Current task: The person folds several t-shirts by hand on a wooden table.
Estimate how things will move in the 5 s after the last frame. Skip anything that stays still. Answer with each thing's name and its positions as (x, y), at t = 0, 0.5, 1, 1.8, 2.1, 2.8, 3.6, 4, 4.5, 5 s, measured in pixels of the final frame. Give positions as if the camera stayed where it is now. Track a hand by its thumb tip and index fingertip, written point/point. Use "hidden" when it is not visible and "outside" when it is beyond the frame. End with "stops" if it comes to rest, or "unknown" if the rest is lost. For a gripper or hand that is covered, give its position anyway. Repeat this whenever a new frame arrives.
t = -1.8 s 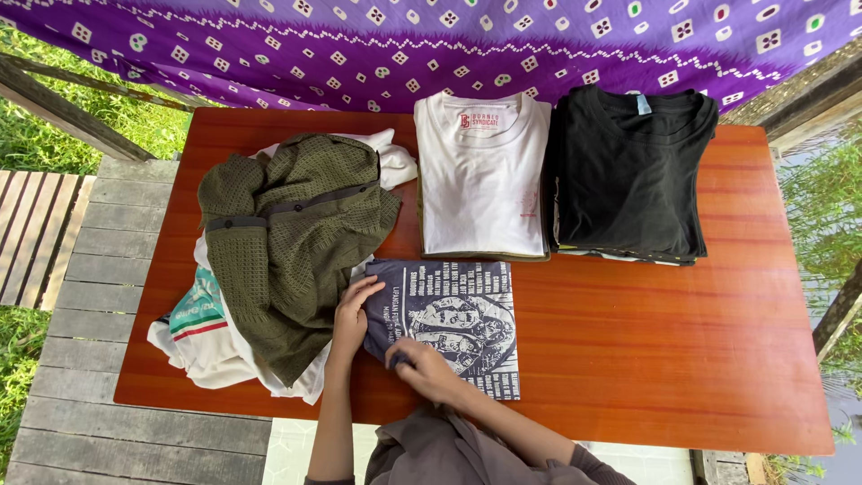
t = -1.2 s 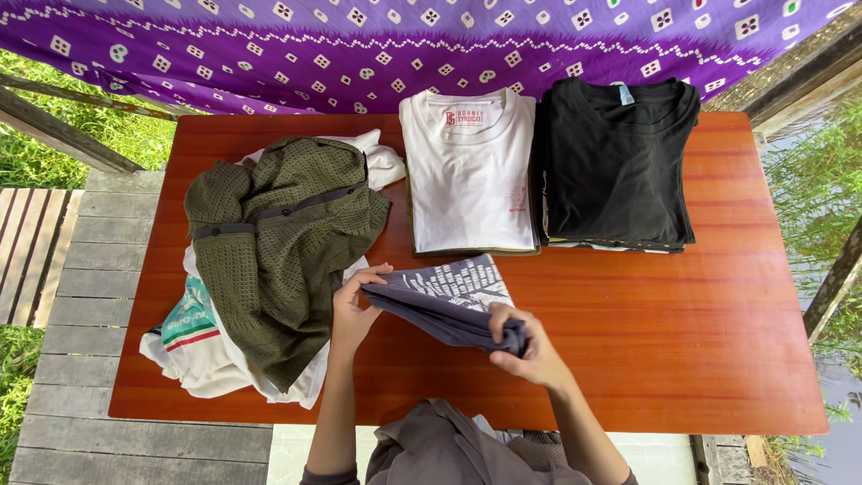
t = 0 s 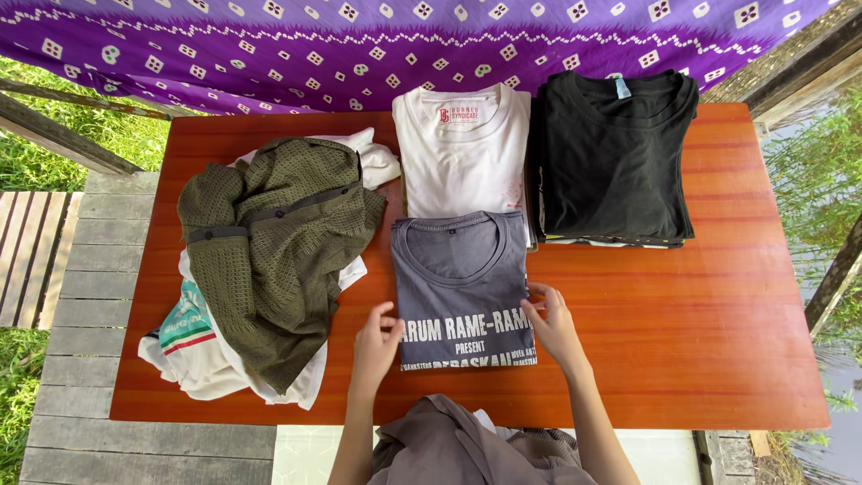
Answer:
gray printed t-shirt: (462, 291) (464, 289) (471, 305) (464, 153) (465, 156) (470, 169) stops
olive green knit cardigan: (276, 251) (276, 251) (276, 251) (276, 251) (276, 251) (276, 251) (276, 251) (276, 251) (276, 251) (277, 225)
left hand: (402, 323)/(388, 305) (416, 332)/(404, 303) (406, 339)/(401, 287) (409, 192)/(394, 163) (415, 174)/(408, 153) (422, 217)/(417, 188) (464, 178)/(444, 148) (435, 204)/(417, 176) (295, 273)/(236, 250) (225, 223)/(215, 207)
right hand: (524, 301)/(532, 282) (511, 323)/(536, 289) (531, 332)/(529, 286) (523, 190)/(519, 172) (518, 171)/(514, 155) (530, 209)/(540, 182) unknown

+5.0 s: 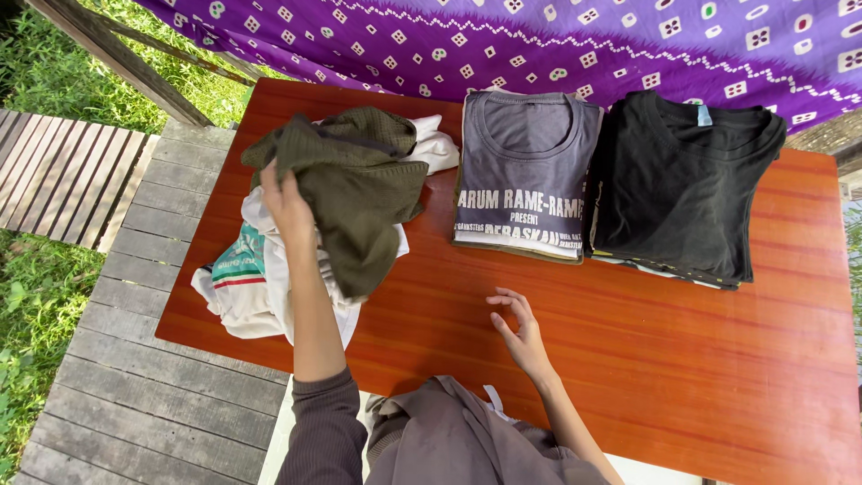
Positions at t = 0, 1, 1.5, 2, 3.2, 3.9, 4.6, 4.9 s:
olive green knit cardigan: (343, 182) (393, 160) stops
white t-shirt with teal band: (240, 280) (200, 295) (440, 277) (496, 315) (491, 313) (432, 258) (393, 245) (404, 243)
left hand: (295, 174)/(288, 158) (136, 335)/(152, 317) (469, 349)/(474, 321) (354, 294)/(345, 275) (487, 318)/(493, 281) (381, 225)/(387, 209) (328, 200)/(327, 178) (269, 163)/(273, 146)
right hand: (494, 318)/(491, 303) (485, 315)/(479, 305) (513, 290)/(503, 274) (606, 335)/(600, 298) (559, 320)/(564, 298) (483, 346)/(488, 300) (434, 348)/(437, 297) (570, 327)/(566, 306)

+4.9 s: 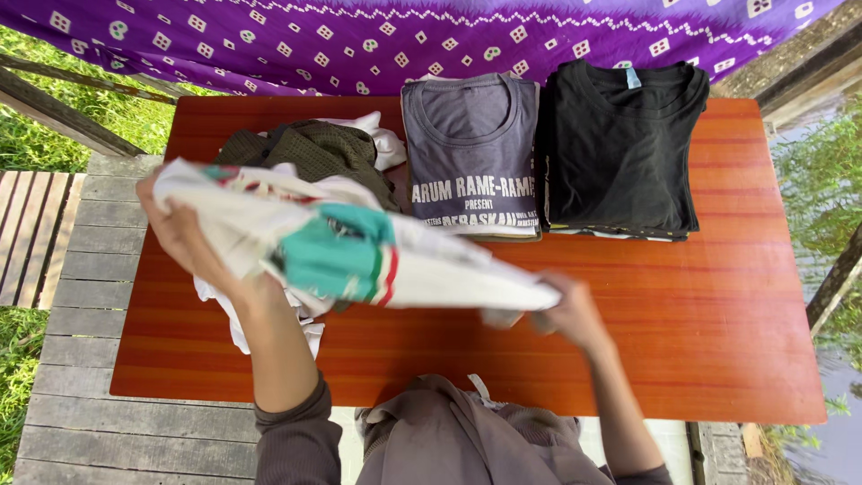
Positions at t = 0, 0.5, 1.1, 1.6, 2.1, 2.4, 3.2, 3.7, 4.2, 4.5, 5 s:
white t-shirt with teal band: (357, 249) (472, 295) (476, 309) (483, 305) (477, 276) (477, 276) (478, 269) (479, 279) (481, 271) (482, 263) (493, 253)
left hand: (182, 191)/(187, 171) (328, 315)/(340, 314) (404, 239)/(390, 208) (341, 262)/(338, 255) (400, 268)/(396, 241) (413, 357)/(413, 323) (341, 336)/(348, 338) (402, 311)/(403, 308) (403, 347)/(404, 327) (371, 321)/(377, 310) (359, 254)/(347, 220)
right hand: (539, 303)/(532, 282) (650, 349)/(668, 320) (594, 297)/(601, 280) (715, 249)/(717, 241) (623, 257)/(633, 236) (624, 290)/(642, 265) (681, 303)/(684, 299) (632, 272)/(638, 287) (664, 296)/(664, 292) (703, 283)/(698, 269) (683, 248)/(672, 242)

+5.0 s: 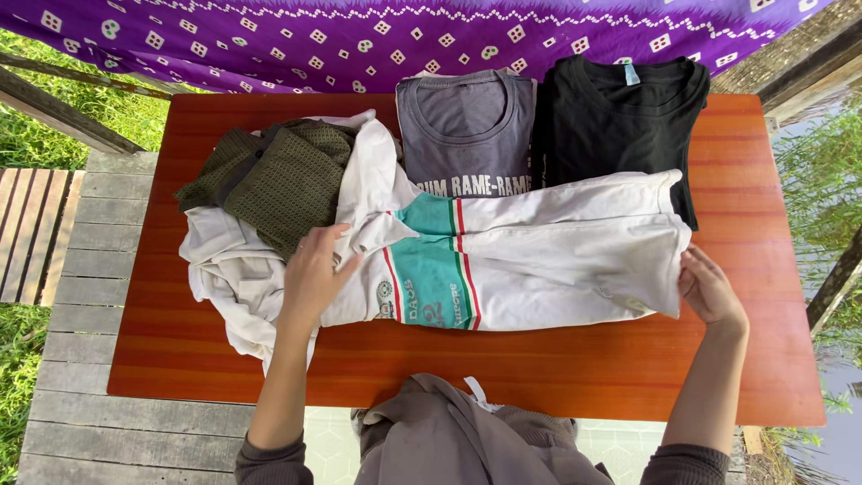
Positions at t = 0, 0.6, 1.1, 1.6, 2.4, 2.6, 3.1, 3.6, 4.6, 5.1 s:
white t-shirt with teal band: (492, 259) (493, 259) (490, 260) (491, 257) (494, 264) (491, 262) (494, 150) (524, 217) (513, 251) (514, 266)
left hand: (357, 259)/(344, 225) (327, 217)/(332, 211) (341, 311)/(326, 309) (345, 304)/(331, 303) (298, 283)/(296, 298) (281, 263)/(289, 277) (196, 94)/(213, 91) (274, 259)/(282, 258) (327, 330)/(322, 333) (327, 355)/(324, 358)
right hand: (687, 252)/(676, 246) (680, 269)/(666, 264) (665, 292)/(664, 297) (687, 280)/(677, 279) (730, 285)/(716, 282) (727, 276)/(713, 274) (834, 127)/(816, 139) outside/(849, 243) (729, 322)/(731, 333) (719, 347)/(734, 363)

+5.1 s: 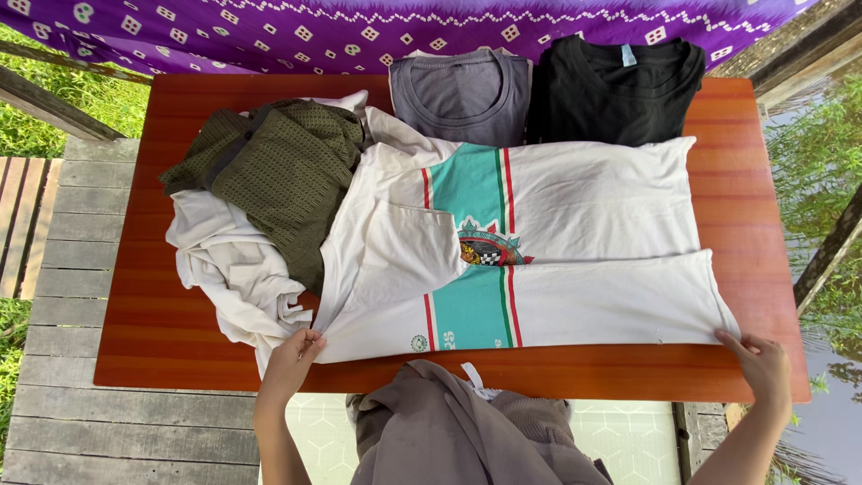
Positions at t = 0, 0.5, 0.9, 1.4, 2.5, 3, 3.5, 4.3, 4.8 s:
olive green knit cardigan: (272, 172) (272, 172) (268, 172) (258, 171) (249, 162) stops
left hand: (324, 341)/(321, 345) (313, 227)/(310, 206) (330, 189)/(308, 167) (308, 176)/(282, 156) (373, 250)/(370, 243) (376, 333)/(369, 325) (370, 260)/(360, 255) (367, 261)/(358, 242) (362, 284)/(351, 270)
right hand: (712, 327)/(727, 342) (617, 270)/(646, 252) (461, 281)/(473, 248) (462, 283)/(472, 253) (464, 250)/(463, 239) (461, 315)/(459, 302) (465, 269)/(461, 259) (463, 272)/(473, 245) (469, 296)/(485, 259)

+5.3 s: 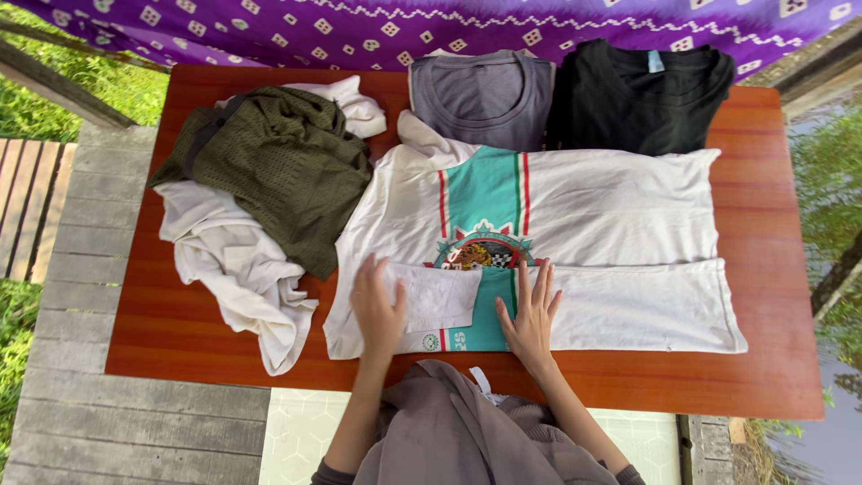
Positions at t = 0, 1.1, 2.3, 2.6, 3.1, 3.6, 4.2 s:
white t-shirt with teal band: (525, 251) (525, 251) (526, 240) (527, 242) (525, 267) (527, 276) (525, 276)
left hand: (400, 280)/(385, 258) (386, 222)/(375, 198) (383, 144)/(382, 149) (375, 134)/(381, 130) (366, 237)/(375, 222) (363, 235)/(368, 248) (354, 208)/(336, 190)
right hand: (496, 298)/(524, 263) (699, 244)/(732, 231) (727, 152)/(734, 149) (736, 156)/(739, 158) (751, 230)/(748, 223) (740, 237)/(725, 230) (734, 216)/(713, 227)

